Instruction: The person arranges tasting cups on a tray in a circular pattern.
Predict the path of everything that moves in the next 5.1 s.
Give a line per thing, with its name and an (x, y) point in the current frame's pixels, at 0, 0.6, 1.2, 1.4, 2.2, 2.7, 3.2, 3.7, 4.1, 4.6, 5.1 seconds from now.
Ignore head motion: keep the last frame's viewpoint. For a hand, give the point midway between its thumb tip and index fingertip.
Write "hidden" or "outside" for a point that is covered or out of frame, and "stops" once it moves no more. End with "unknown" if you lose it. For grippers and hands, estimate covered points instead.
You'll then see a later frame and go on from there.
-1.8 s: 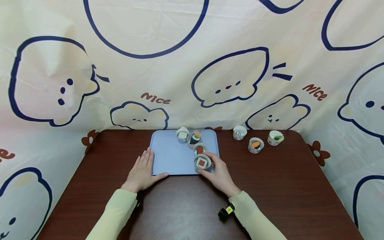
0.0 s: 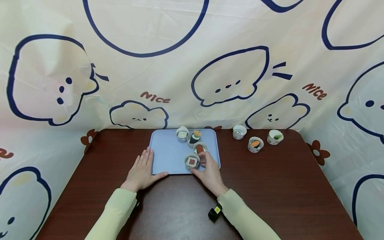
right hand: (191, 163) (192, 160) (199, 156) (201, 155) (216, 149) (226, 147) (239, 143) (249, 139) (253, 136) stops

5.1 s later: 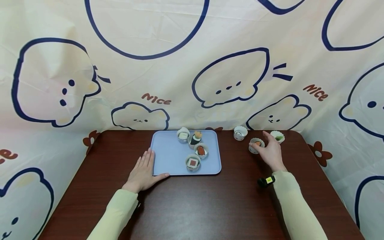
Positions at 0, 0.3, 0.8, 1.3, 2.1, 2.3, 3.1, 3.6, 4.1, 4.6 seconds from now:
paper cup with orange salmon sushi: (256, 145) (256, 145) (257, 146) (257, 145) (256, 146) (256, 146) (253, 145) (249, 146) (245, 147) (240, 147)
right hand: (254, 137) (253, 139) (253, 141) (253, 141) (252, 143) (252, 142) (249, 143) (244, 143) (239, 144) (235, 144)

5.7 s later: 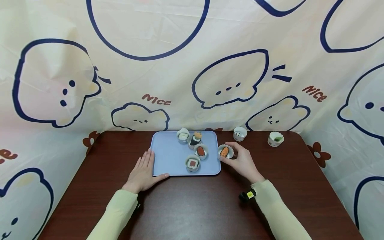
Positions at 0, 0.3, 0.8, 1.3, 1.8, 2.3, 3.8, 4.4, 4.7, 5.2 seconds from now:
paper cup with orange salmon sushi: (225, 152) (221, 153) (213, 155) (206, 157) (199, 159) (189, 160) (174, 158) (176, 161) stops
right hand: (219, 150) (214, 151) (207, 153) (198, 156) (191, 159) (182, 159) (167, 158) (170, 161) stops

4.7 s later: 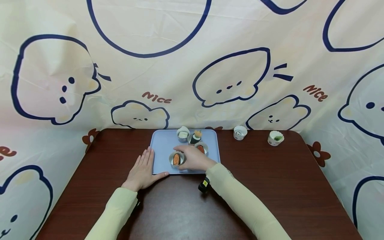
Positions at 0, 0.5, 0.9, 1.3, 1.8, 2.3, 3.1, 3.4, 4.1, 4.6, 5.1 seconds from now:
right hand: (172, 158) (172, 157) (172, 156) (173, 153) (178, 148) (185, 144) (198, 137) (204, 135) (217, 133) (224, 134) (230, 133)

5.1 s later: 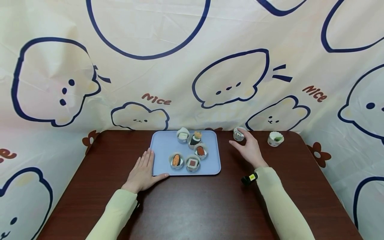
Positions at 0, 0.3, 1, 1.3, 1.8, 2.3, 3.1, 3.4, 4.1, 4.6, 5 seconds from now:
paper cup with white sushi roll: (239, 134) (239, 134) (239, 134) (240, 134) (240, 133) (240, 133) (239, 133) (237, 133) (233, 133) (227, 134) (221, 135)
right hand: (230, 134) (233, 133) (237, 129) (236, 130) (235, 131) (236, 131) (234, 131) (233, 131) (228, 131) (222, 132) (215, 134)

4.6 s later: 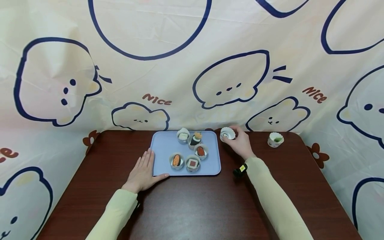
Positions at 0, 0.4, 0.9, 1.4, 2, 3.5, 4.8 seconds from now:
paper cup with white sushi roll: (227, 135) (221, 135) (215, 136) (208, 138) (194, 140) (170, 143) (170, 148)
right hand: (222, 133) (215, 135) (209, 135) (201, 136) (188, 139) (163, 142) (165, 141)

